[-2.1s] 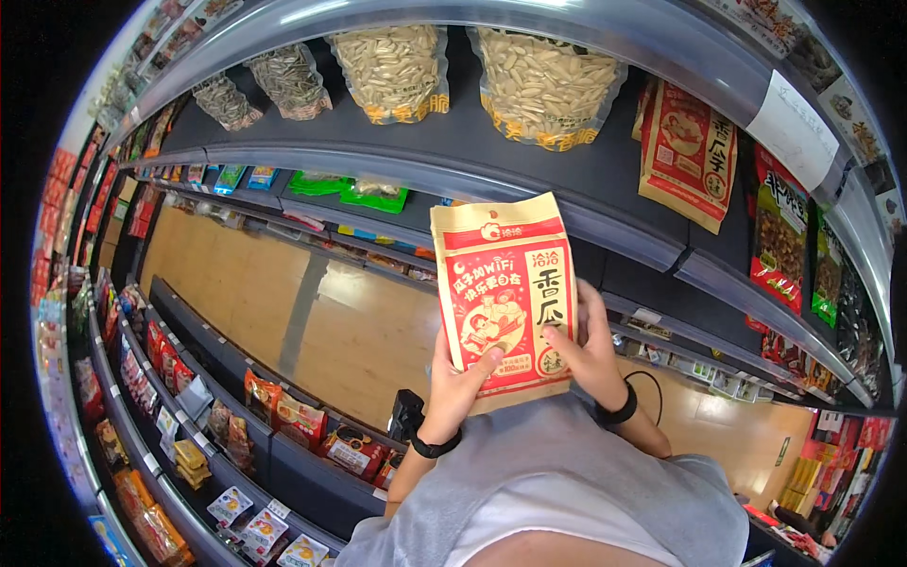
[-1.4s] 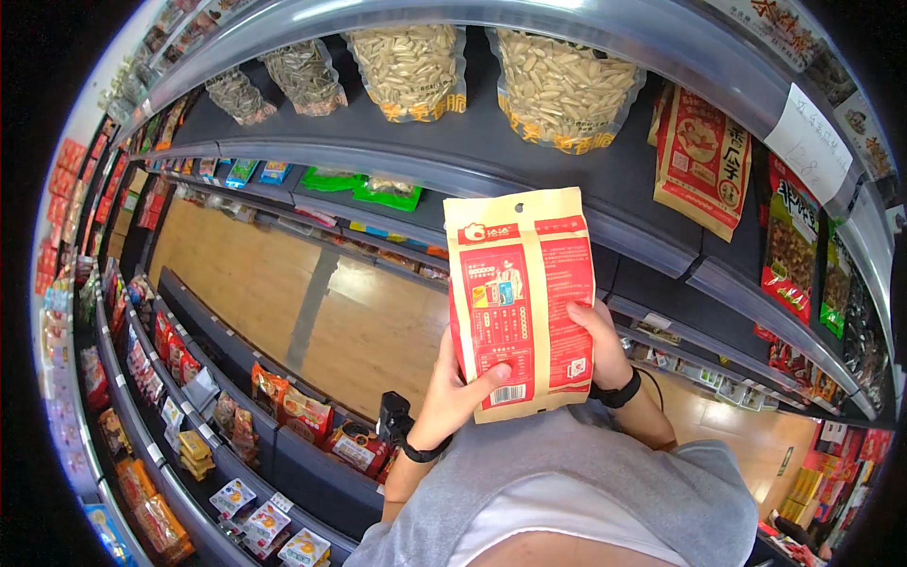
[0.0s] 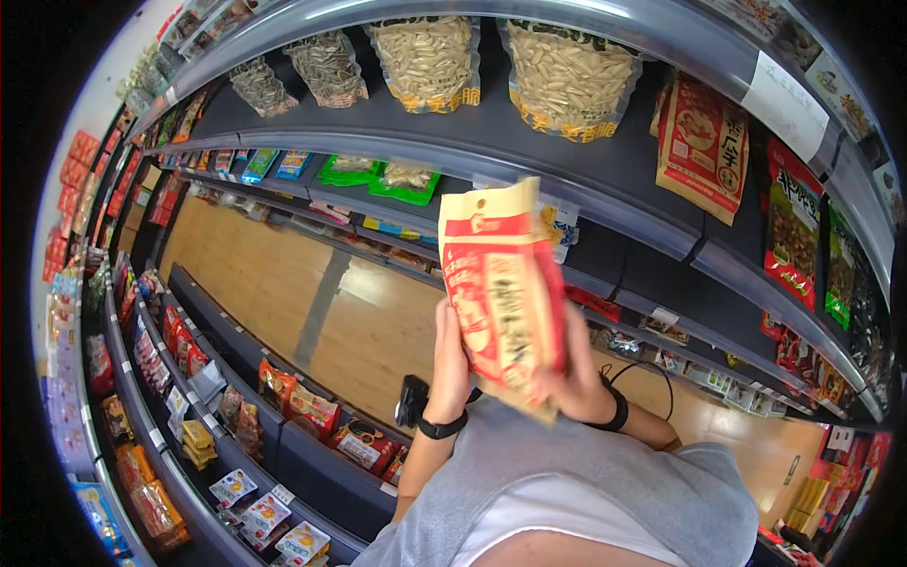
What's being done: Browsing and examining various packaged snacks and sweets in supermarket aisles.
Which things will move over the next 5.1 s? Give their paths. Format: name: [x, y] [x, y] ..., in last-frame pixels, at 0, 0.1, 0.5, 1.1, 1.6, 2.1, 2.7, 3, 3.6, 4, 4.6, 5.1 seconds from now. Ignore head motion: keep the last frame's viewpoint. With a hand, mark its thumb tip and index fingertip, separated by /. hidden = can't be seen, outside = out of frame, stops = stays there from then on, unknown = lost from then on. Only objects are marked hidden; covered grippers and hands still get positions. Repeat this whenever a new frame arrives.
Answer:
red and tan paper seed bag: [503, 298] [445, 307] [482, 318] [445, 317] [521, 286] [523, 257] [484, 275] [498, 253] [545, 275] [722, 192] [705, 159] [711, 171]
left hand: [452, 310]/[461, 293] [451, 311]/[492, 303] [477, 323]/[519, 318] [478, 325]/[517, 340] [472, 325]/[489, 311] [519, 350]/[498, 298] [473, 317]/[456, 299] [511, 347]/[492, 299] [502, 330]/[488, 296] [495, 320]/[509, 311] [467, 331]/[483, 326] [411, 334]/[429, 327]
right hand: [531, 368]/[549, 298] [516, 403]/[501, 340] [518, 339]/[522, 282] [504, 336]/[524, 259] [553, 288]/[556, 252] [550, 285]/[557, 243] [528, 279]/[543, 239] [511, 305]/[521, 255] [589, 302]/[592, 249] [764, 202]/[777, 184] [654, 158]/[708, 126] [591, 90]/[617, 72]

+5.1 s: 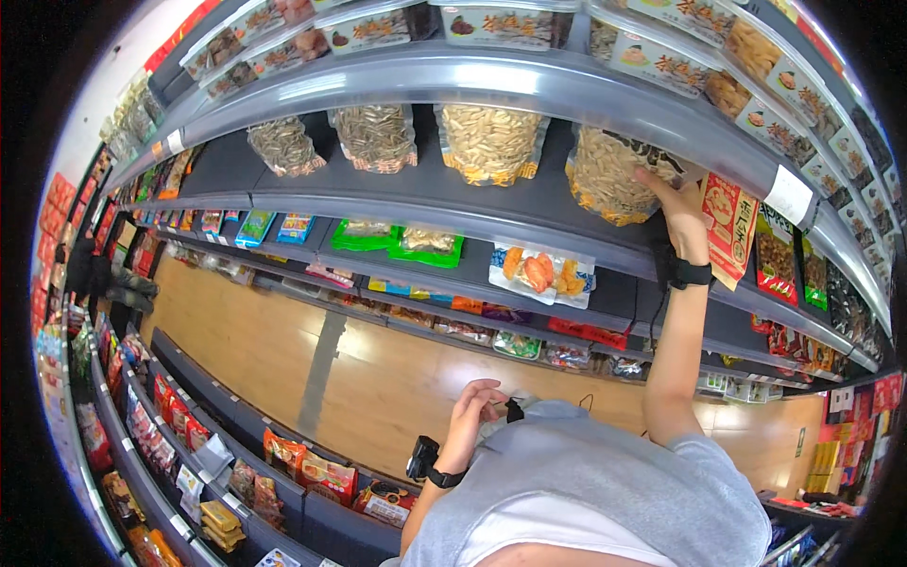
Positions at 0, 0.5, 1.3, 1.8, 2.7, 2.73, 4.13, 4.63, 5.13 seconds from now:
clear sunflower seed bag with red top: [624, 173] [615, 180] [466, 327] [458, 336] [464, 317] [458, 320] [402, 331] [439, 325] [430, 332]
left hand: [486, 395]/[497, 385] [478, 390]/[491, 381] [480, 393]/[453, 355] [479, 406]/[445, 369] [463, 402]/[394, 372] [465, 405]/[405, 373] [445, 399]/[392, 385] [458, 405]/[387, 366] [462, 405]/[401, 373]
right hand: [640, 173]/[650, 152] [640, 173]/[648, 161] [498, 344]/[497, 304] [499, 353]/[489, 308] [510, 351]/[482, 330] [509, 352]/[481, 329] [447, 400]/[446, 342] [487, 333]/[458, 311] [491, 325]/[472, 302]

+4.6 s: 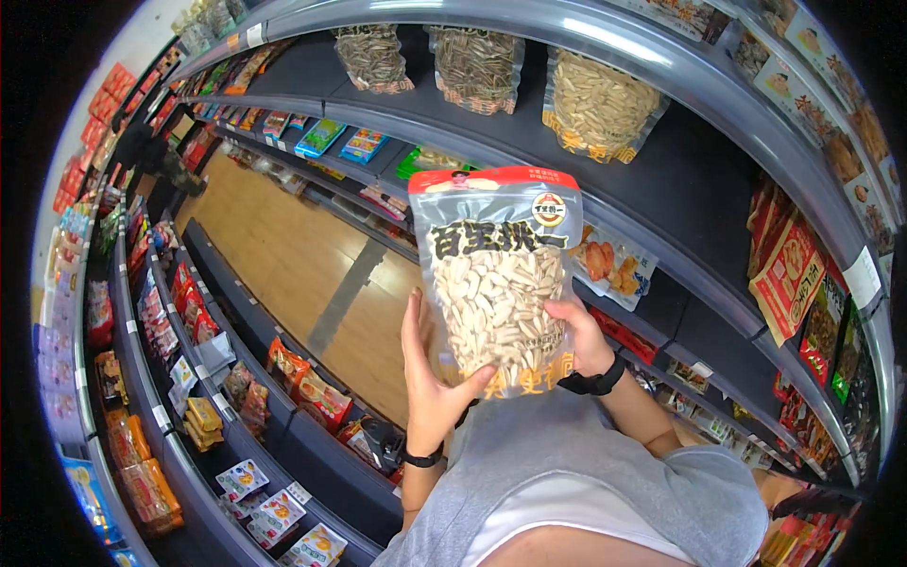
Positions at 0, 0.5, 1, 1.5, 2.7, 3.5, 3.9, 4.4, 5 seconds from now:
clear sunflower seed bag with red top: [500, 281] [488, 285] [524, 275] [502, 279] [502, 276] [527, 283] [507, 292] [531, 276] [468, 290]
left hand: [495, 369]/[433, 307] [497, 370]/[443, 319] [509, 375]/[468, 319] [500, 370]/[466, 325] [498, 364]/[462, 323] [502, 369]/[447, 309] [490, 367]/[466, 320] [543, 396]/[493, 317] [462, 370]/[451, 326]
right hand: [547, 304]/[522, 272] [553, 297]/[537, 267] [544, 315]/[523, 293] [553, 309]/[522, 290] [547, 306]/[523, 285] [566, 317]/[530, 294] [572, 318]/[527, 302] [589, 328]/[547, 273] [531, 352]/[520, 304]

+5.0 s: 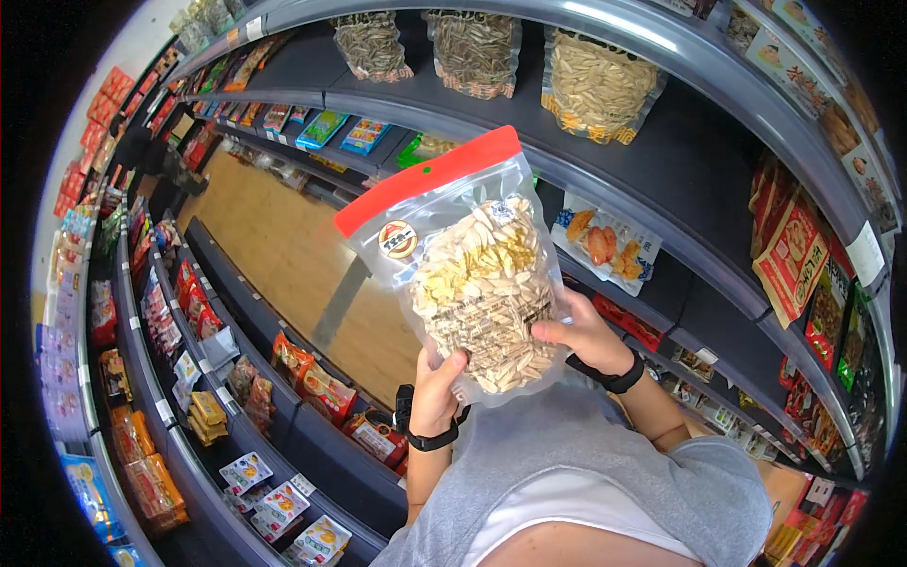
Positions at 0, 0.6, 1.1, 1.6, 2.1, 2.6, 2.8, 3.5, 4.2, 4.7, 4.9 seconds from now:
clear sunflower seed bag with red top: [468, 269] [465, 267] [551, 271] [723, 181] [739, 178] [713, 168] [713, 168] [713, 168] [713, 168] hidden hidden
left hand: [463, 351]/[452, 308] [473, 353]/[463, 300] [532, 356]/[523, 303] [475, 342]/[490, 308] [406, 345]/[417, 324] [347, 312]/[357, 299] [302, 302]/[310, 294] [320, 341]/[322, 342] [288, 323]/[291, 320] [274, 309]/[276, 315] [288, 305]/[290, 311]
right hand: [532, 331]/[521, 284] [531, 369]/[545, 278] [591, 329]/[607, 249] [743, 191]/[761, 187] [740, 198]/[786, 197] [474, 194]/[496, 156] [379, 222]/[383, 210] [360, 290]/[366, 287] [341, 308]/[346, 310] [326, 331]/[334, 337] [325, 329]/[329, 336]

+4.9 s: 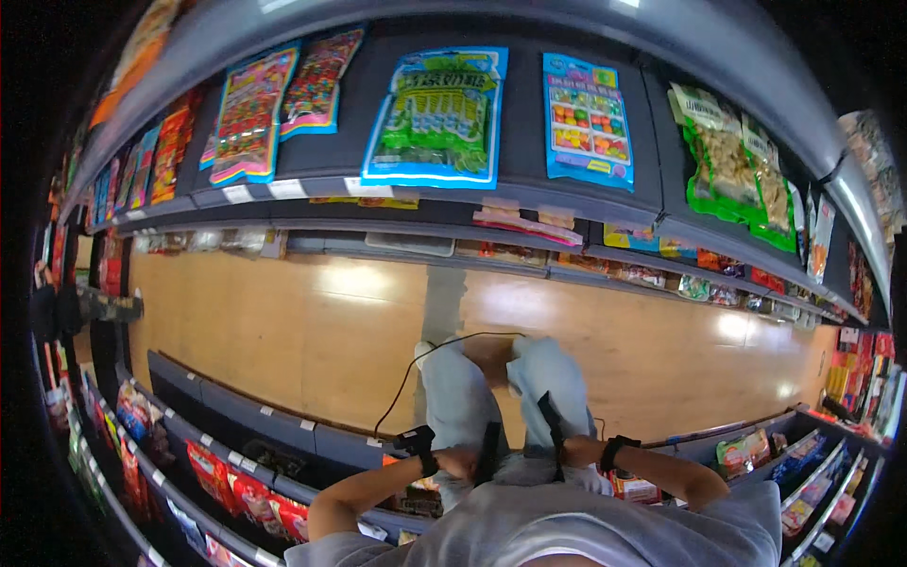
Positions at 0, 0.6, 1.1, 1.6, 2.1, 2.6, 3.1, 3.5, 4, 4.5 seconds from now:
pink marshmallow twist bag: [554, 224] [554, 224] [554, 224] [554, 224] [554, 224] [560, 213] [568, 227] [502, 234] [495, 217] [498, 220]
left hand: [488, 471]/[488, 472] [485, 277]/[490, 271] [464, 268]/[473, 271] [479, 270]/[488, 268] [480, 317]/[486, 321] [503, 277]/[509, 273] [506, 252]/[509, 236] [483, 259]/[476, 235] [487, 253]/[477, 233] [487, 247]/[480, 231]
right hand: [561, 460]/[566, 462] [559, 264]/[562, 259] [566, 338]/[565, 341] [554, 274]/[553, 270] [663, 252]/[660, 255] [581, 234]/[590, 234] [592, 234]/[596, 235] [536, 288]/[536, 279] [495, 269]/[504, 251] [497, 265]/[506, 250]

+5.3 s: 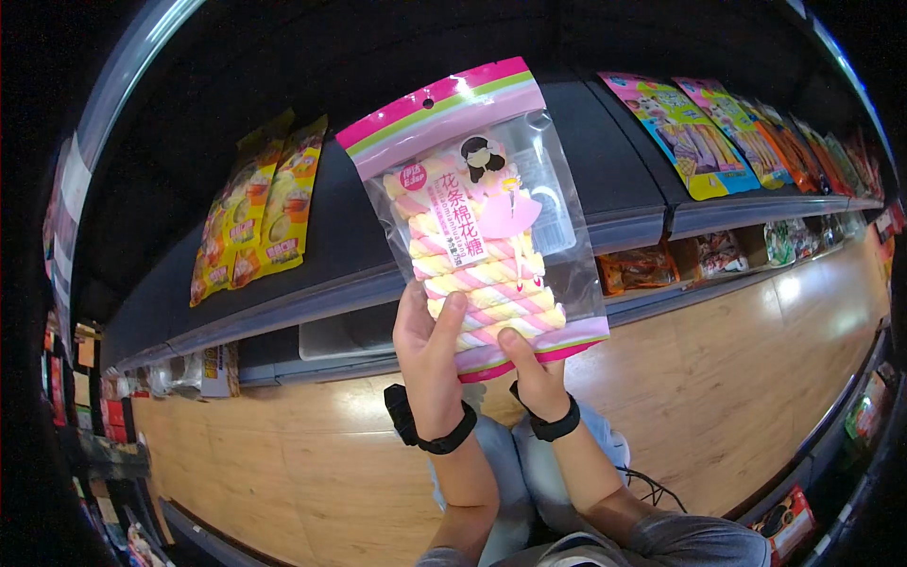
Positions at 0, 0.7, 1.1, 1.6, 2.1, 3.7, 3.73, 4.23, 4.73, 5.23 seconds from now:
pink marshmallow twist bag: [479, 227] [503, 220] [517, 220] [518, 219] [498, 225] [491, 230] [491, 230] [487, 233] [489, 236] [481, 237]
right hand: [501, 336]/[504, 300] [470, 357]/[474, 320] [485, 360]/[490, 319] [491, 354]/[490, 321] [489, 359]/[495, 322] [518, 336]/[538, 296] [518, 337]/[538, 296] [527, 339]/[548, 298] [540, 328]/[557, 292] [555, 323]/[559, 301]

